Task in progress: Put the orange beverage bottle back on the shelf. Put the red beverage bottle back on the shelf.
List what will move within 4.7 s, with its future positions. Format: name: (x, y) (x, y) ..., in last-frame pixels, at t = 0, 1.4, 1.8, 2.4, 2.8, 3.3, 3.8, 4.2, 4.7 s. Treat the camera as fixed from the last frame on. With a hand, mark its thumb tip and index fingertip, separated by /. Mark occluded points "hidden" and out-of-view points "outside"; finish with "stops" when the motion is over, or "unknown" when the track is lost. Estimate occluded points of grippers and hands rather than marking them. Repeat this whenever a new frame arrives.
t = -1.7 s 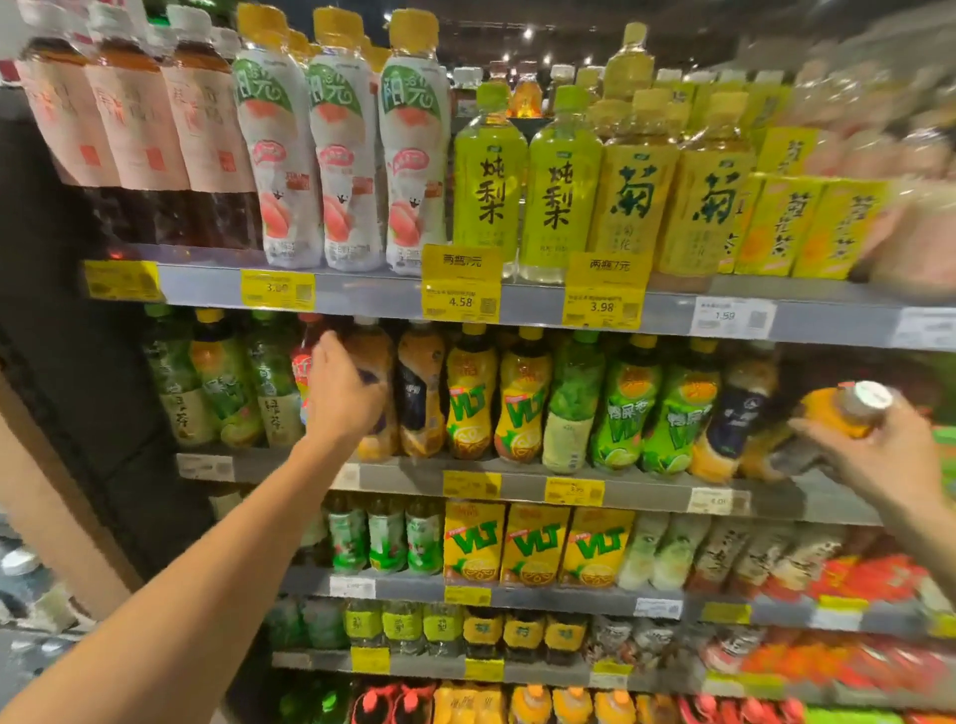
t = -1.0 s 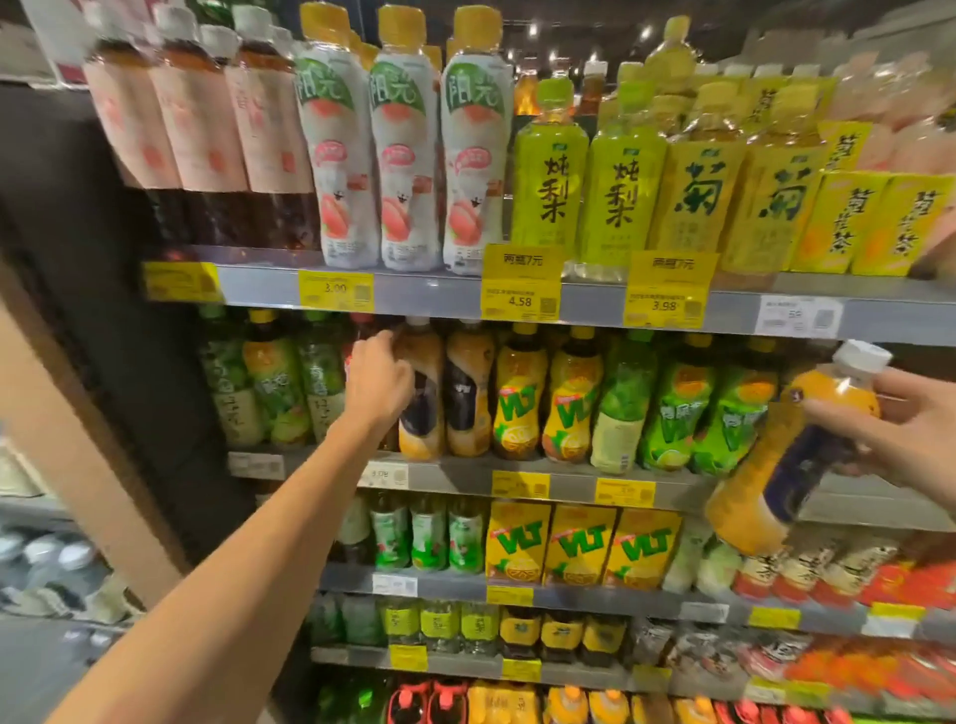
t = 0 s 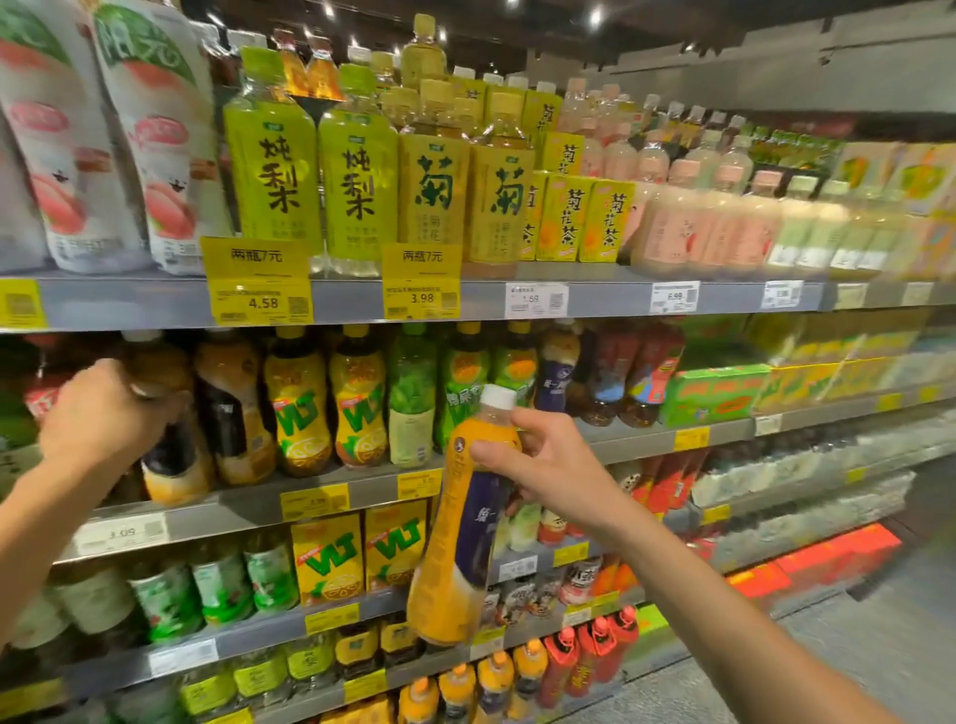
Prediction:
orange milk tea bottle with navy label and white cap: (466, 519) (599, 379) (591, 381) (580, 384) (580, 384) (580, 384) (580, 384) (580, 384) (593, 382)
red-capped iced tea bottle: (52, 391) (52, 391) (52, 391) (52, 391) (52, 391) (42, 443) (65, 423) (398, 437) (678, 393)
left hand: (177, 401)/(137, 414) (204, 394)/(152, 385) (180, 412)/(132, 374) (182, 414)/(130, 377) (52, 447)/(26, 385) (1, 452)/outside (14, 400)/(55, 385) (334, 370)/(348, 374) (610, 359)/(586, 337)
right hand: (476, 446)/(476, 443) (577, 355)/(606, 362) unknown

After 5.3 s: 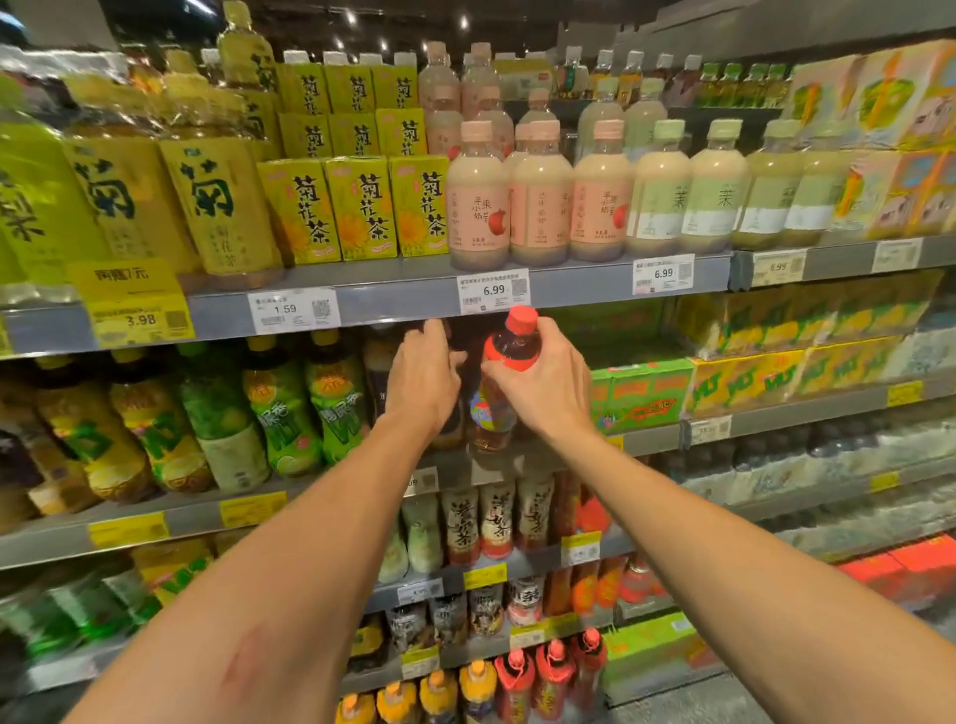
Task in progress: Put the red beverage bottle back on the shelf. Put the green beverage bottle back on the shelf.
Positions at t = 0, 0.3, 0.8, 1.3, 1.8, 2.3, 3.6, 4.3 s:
orange milk tea bottle with navy label and white cap: (442, 391) (434, 403) (399, 412) (264, 459) outside outside outside outside
red-capped iced tea bottle: (503, 382) (485, 383) (456, 391) (450, 388) (440, 391) stops
left hand: (454, 355)/(437, 346) (438, 377)/(428, 364) (421, 352)/(401, 337) (275, 381)/(252, 366) outside outside outside outside
right hand: (485, 363)/(515, 343) (466, 363)/(495, 328) (438, 386)/(474, 353) (431, 373)/(461, 370) (191, 464)/(176, 461) outside outside outside

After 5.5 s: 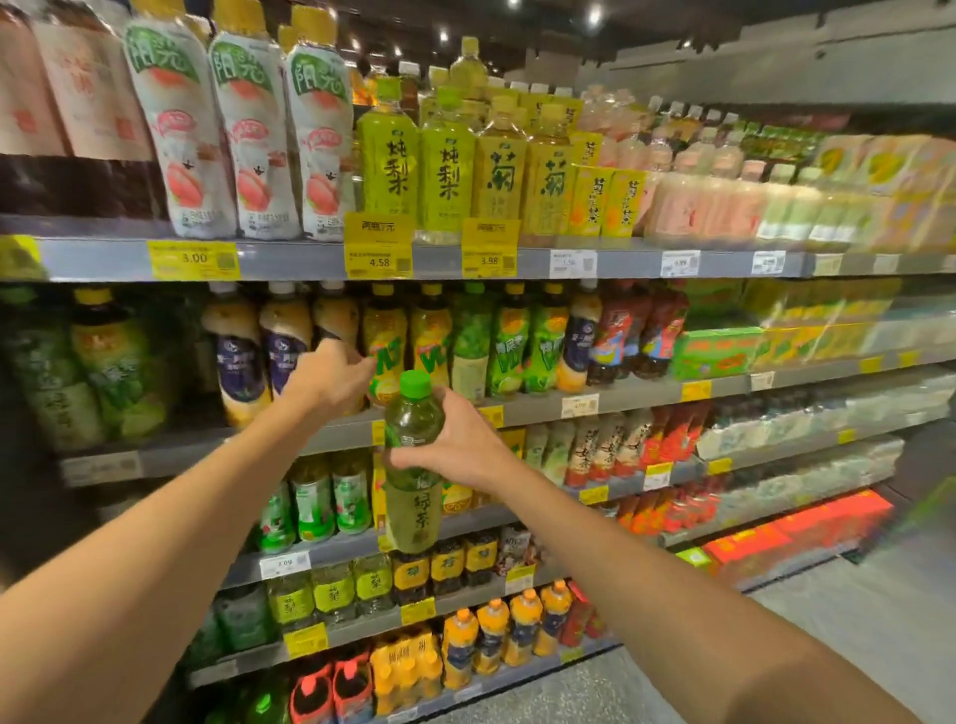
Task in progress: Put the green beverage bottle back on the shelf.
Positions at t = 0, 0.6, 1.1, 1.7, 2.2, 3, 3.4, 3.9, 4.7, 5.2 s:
green tea bottle with green cap: (414, 463) (494, 480) (307, 539) (216, 485) (214, 399) (125, 363) (139, 364) stops
green VLT bottle with yellow cap: (119, 366) (119, 366) (119, 366) (117, 352) (146, 366) (45, 389) (71, 398) (201, 382) (491, 409) (548, 408)
left hand: (370, 361)/(362, 384) (417, 477)/(384, 464) (258, 546)/(239, 550) (145, 357)/(107, 363) (149, 355)/(105, 351) (53, 323)/outside (97, 338)/(51, 330) (229, 341)/(190, 304) (418, 360)/(420, 334) (498, 324)/(467, 313)
right hand: (376, 459)/(407, 399) (475, 501)/(462, 410) (271, 603)/(284, 462) (192, 505)/(211, 432) (180, 408)/(214, 361) (125, 342)/(134, 346) (129, 355)/(152, 342) (217, 397)/(249, 339) (474, 433)/(505, 368) (549, 429)/(552, 381)

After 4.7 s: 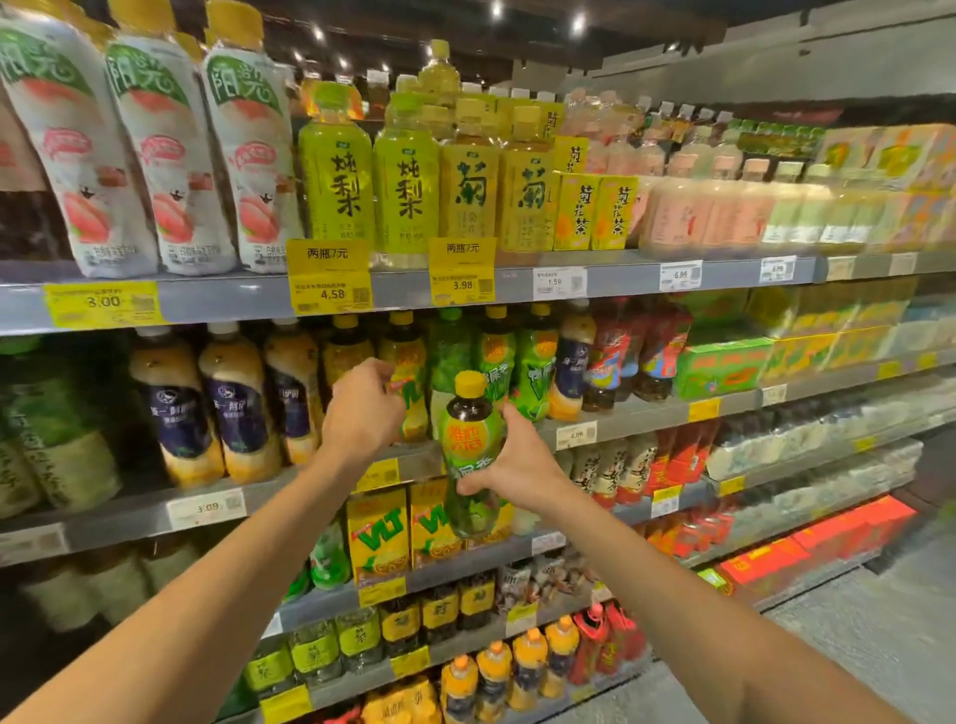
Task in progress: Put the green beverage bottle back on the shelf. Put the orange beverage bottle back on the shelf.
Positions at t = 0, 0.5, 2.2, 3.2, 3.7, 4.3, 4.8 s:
green VLT bottle with yellow cap: (472, 455) (563, 439) (446, 375) stops
green tea bottle with green cap: (450, 358) (456, 378) (56, 416) hidden hidden (115, 407) (115, 407)
left hand: (384, 404)/(387, 371) (478, 354)/(443, 342) (71, 353)/outside unknown
right hand: (451, 489)/(487, 406) (540, 476)/(542, 416) (430, 390)/(472, 350) (460, 420)/(483, 353) (466, 403)/(466, 376) (570, 337)/(589, 324) (570, 354)/(576, 333)

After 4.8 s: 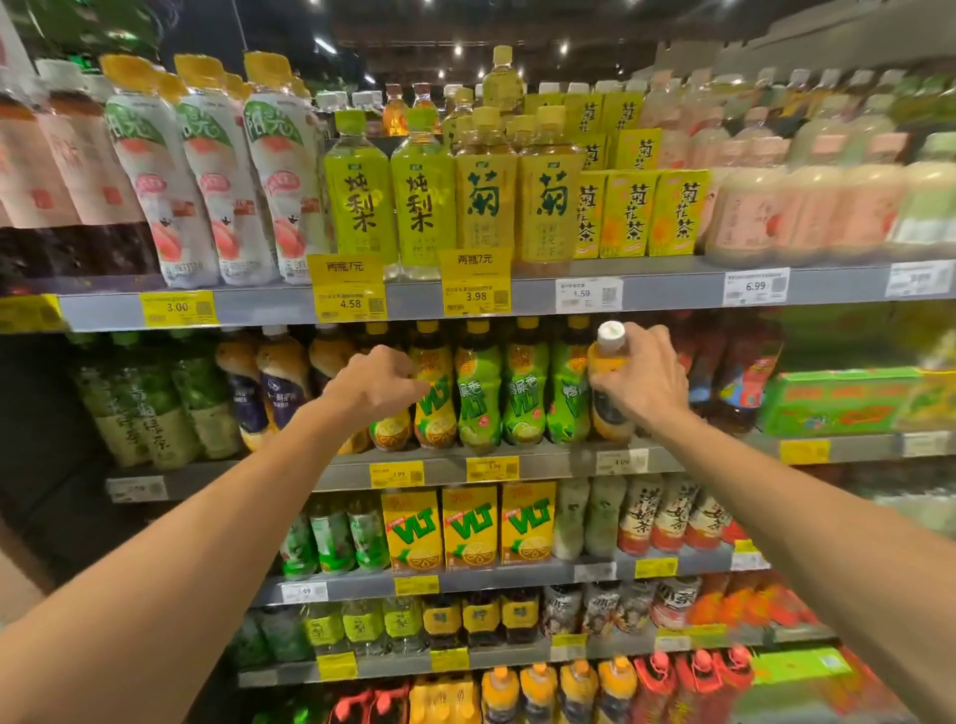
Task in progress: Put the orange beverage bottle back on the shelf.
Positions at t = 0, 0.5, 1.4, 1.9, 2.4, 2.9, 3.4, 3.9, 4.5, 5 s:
orange milk tea bottle with navy label and white cap: (611, 384) (393, 425) (373, 432) (349, 412) (306, 425) (344, 477) (397, 509) (440, 506) (409, 460) (374, 416)
left hand: (428, 382)/(411, 379) (351, 417)/(347, 394) (256, 417)/(272, 397) (261, 404)/(247, 375) (210, 438)/(189, 407) (290, 397)/(304, 393) (407, 381)/(376, 360) (411, 370)/(387, 361) (428, 371)/(404, 358) (379, 341)/(387, 346)
right hand: (596, 374)/(609, 350) (345, 417)/(372, 369) (333, 431)/(360, 378) (318, 402)/(346, 355) (275, 422)/(304, 379) (321, 472)/(344, 435) (380, 500)/(403, 473) (422, 497)/(441, 457) (406, 457)/(413, 423) (355, 408)/(381, 372)

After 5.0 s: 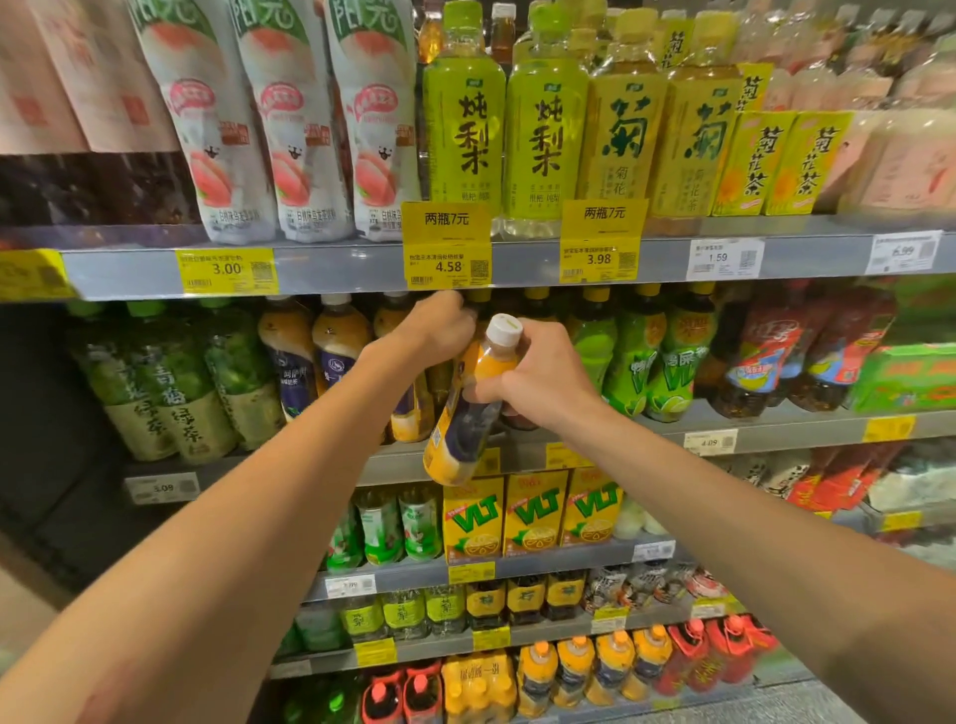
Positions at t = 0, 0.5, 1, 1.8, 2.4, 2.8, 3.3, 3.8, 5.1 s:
orange milk tea bottle with navy label and white cap: (472, 403) (467, 370) (466, 373) (473, 373) (474, 372) (476, 372) (476, 377) (467, 375) (474, 367)
green VLT bottle with yellow cap: (590, 348) (590, 348) (590, 348) (590, 348) (590, 348) (604, 357) (626, 358) stops
green VLT bottle with yellow cap: (636, 352) (636, 352) (636, 352) (642, 352) (677, 343) (679, 352) stops
green VLT bottle with yellow cap: (681, 352) (681, 352) (687, 353) (723, 350) stops
yellow VLT lemon tea bottle: (524, 362) (524, 362) (524, 362) (524, 362) (524, 362) (524, 362) (532, 363) (576, 349) (576, 349)
yellow VLT lemon tea bottle: (477, 372) (477, 372) (477, 372) (477, 372) (477, 372) (477, 372) (477, 372) hidden (505, 361)
left hand: (465, 312)/(466, 317) (492, 405)/(474, 343) (495, 386)/(467, 338) (502, 381)/(473, 339) (505, 381)/(477, 336) (508, 381)/(477, 336) (511, 385)/(476, 340) (493, 385)/(468, 337) (500, 352)/(457, 365)
right hand: (459, 395)/(482, 350) (446, 355)/(485, 310) (669, 377)/(720, 351) (623, 375)/(668, 350) (602, 379)/(681, 362) (583, 370)/(618, 375) (514, 380)/(551, 373) (505, 397)/(529, 394) (516, 372)/(562, 339)

